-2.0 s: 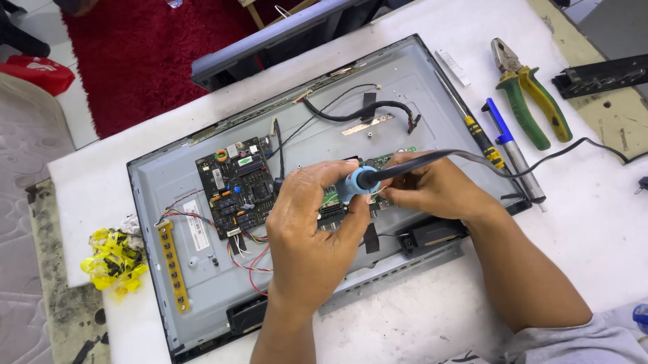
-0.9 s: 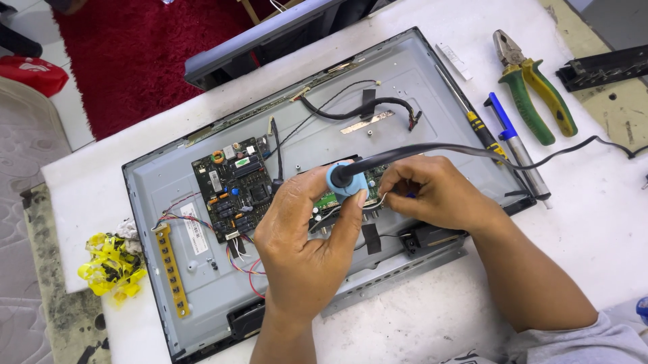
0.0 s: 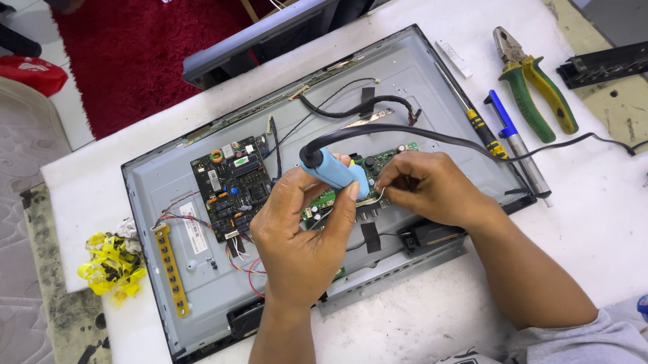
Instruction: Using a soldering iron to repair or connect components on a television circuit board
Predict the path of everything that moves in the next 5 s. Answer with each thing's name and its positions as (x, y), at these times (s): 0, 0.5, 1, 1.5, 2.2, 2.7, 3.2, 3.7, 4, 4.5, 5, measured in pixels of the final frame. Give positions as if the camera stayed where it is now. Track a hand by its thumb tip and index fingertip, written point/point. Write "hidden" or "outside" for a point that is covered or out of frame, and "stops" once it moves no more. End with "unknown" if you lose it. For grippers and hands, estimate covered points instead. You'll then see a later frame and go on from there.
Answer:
blue-handled soldering iron: (341, 176) (339, 174) (338, 173) (337, 173) (337, 174) (358, 177) (365, 176) (362, 177) (398, 153) (469, 125) (462, 133)
thin white wire: (369, 202) (368, 214) (368, 213) (369, 217) (368, 221) (382, 215) (281, 237) stops
left hand: (353, 184)/(337, 167) (351, 183)/(335, 167) (349, 182)/(334, 166) (350, 182)/(335, 167) (350, 183)/(335, 169) (369, 189)/(351, 168) (374, 193)/(357, 172) (365, 193)/(353, 170) (373, 195)/(351, 170) (346, 189)/(335, 198) (361, 190)/(346, 198)
right hand: (384, 193)/(381, 187) (385, 201)/(382, 199) (383, 199)/(383, 195) (386, 201)/(384, 200) (387, 204)/(384, 203) (394, 204)/(397, 199) (383, 215)/(397, 196) (357, 203)/(362, 157) (383, 173)/(385, 143) (453, 116)/(463, 120) (446, 114)/(458, 124)

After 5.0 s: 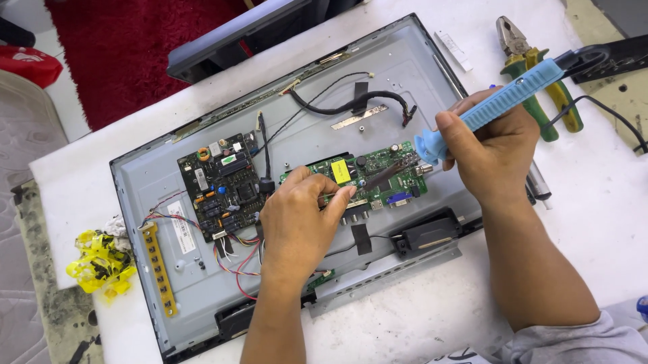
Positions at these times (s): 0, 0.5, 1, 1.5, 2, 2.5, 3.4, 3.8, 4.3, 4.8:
blue-handled soldering iron: (456, 131) (460, 144) (462, 153) (463, 156) (462, 162) (461, 155) (489, 114) (477, 108) (486, 105) (478, 107)
left hand: (351, 189)/(336, 196) (356, 184)/(339, 192) (353, 183)/(338, 189) (354, 183)/(336, 190) (349, 179)/(334, 185) (350, 193)/(333, 198) (340, 175)/(335, 176) (338, 172)/(334, 175) (347, 177)/(345, 176) (359, 183)/(354, 183)
right hand: (439, 111)/(452, 122) (439, 126)/(453, 152) (438, 136)/(458, 154) (440, 138)/(458, 160) (438, 144)/(460, 164) (440, 138)/(459, 157) (502, 79)/(500, 98) (485, 73)/(486, 95) (497, 70)/(499, 87) (485, 70)/(482, 90)

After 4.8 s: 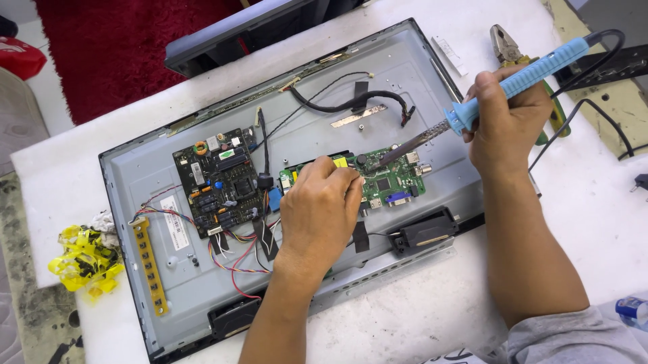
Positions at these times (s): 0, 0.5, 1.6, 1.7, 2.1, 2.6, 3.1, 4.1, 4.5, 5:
blue-handled soldering iron: (476, 108) (488, 110) (489, 112) (489, 112) (470, 120) (476, 124) (485, 130) (492, 116) stops
left hand: (359, 180)/(354, 181) (361, 178)/(357, 183) (361, 180)/(353, 191) (355, 183)/(348, 189) (353, 186)/(347, 194) (356, 183)/(350, 190) (362, 181)/(356, 190) (369, 181)/(362, 186) (362, 182)/(355, 189) (361, 184)/(354, 192)
right hand: (483, 73)/(480, 92) (504, 69)/(500, 88) (503, 73)/(502, 90) (503, 73)/(500, 91) (480, 82)/(475, 103) (484, 88)/(480, 105) (492, 95)/(493, 110) (506, 79)/(503, 97) stops

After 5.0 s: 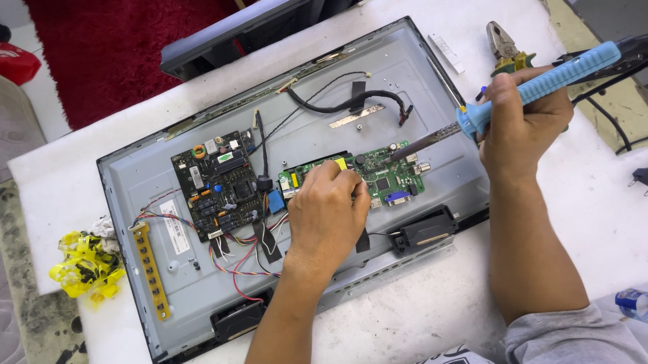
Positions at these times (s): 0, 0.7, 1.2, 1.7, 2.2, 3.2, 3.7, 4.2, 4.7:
blue-handled soldering iron: (488, 113) (492, 116) (479, 114) (471, 112) (465, 114) (460, 109) (466, 109) (478, 113) (492, 111)
left hand: (361, 184)/(354, 191) (354, 184)/(348, 187) (354, 198)/(348, 202) (349, 208)/(346, 206) (345, 208)/(343, 205) (345, 208)/(342, 206) (342, 204)/(340, 200) (361, 193)/(356, 197) (324, 182)/(319, 182)
right hand: (502, 76)/(502, 92) (508, 74)/(505, 92) (488, 74)/(485, 95) (476, 76)/(472, 91) (464, 77)/(460, 93) (463, 72)/(459, 90) (475, 71)/(466, 93) (488, 75)/(481, 93) (507, 67)/(502, 87)

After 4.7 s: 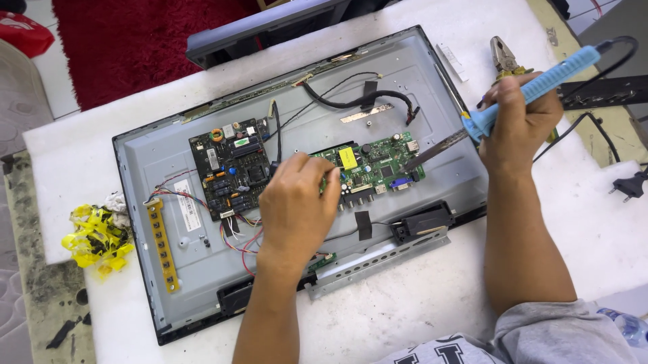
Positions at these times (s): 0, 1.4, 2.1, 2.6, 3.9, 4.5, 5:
blue-handled soldering iron: (491, 117) (510, 103) (476, 120) (468, 123) (470, 125) (474, 126) (465, 137)
left hand: (334, 171)/(329, 172) (300, 202)/(299, 202) (331, 195)/(330, 194) (329, 194)/(329, 193) (338, 199)/(340, 204) stops
right hand: (507, 78)/(501, 96) (541, 68)/(533, 87) (493, 85)/(486, 100) (484, 89)/(475, 105) (484, 90)/(476, 105) (492, 92)/(482, 105) (481, 109)/(472, 121)

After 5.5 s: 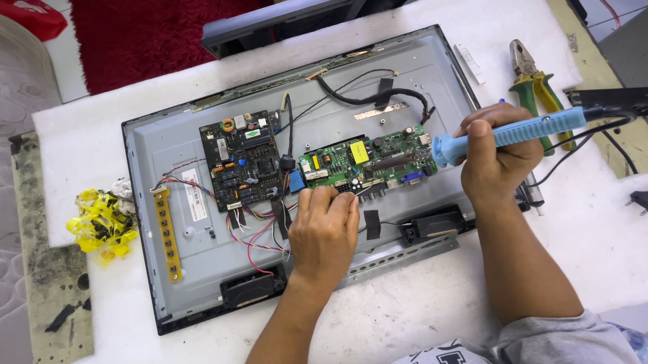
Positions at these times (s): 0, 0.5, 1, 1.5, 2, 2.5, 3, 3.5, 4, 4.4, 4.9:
blue-handled soldering iron: (470, 145) (483, 149) (486, 150) (475, 158) (471, 164) (469, 165) (472, 166) (468, 171) (463, 173) (471, 175) (474, 169)
right hand: (478, 121)/(476, 129) (497, 123)/(496, 133) (501, 123)/(499, 132) (486, 132)/(485, 144) (479, 138)/(478, 149) (478, 143)/(478, 153) (481, 143)/(482, 155) (475, 151)/(477, 161) (468, 156)/(477, 167) (479, 159)/(487, 170) (485, 150)/(488, 164)

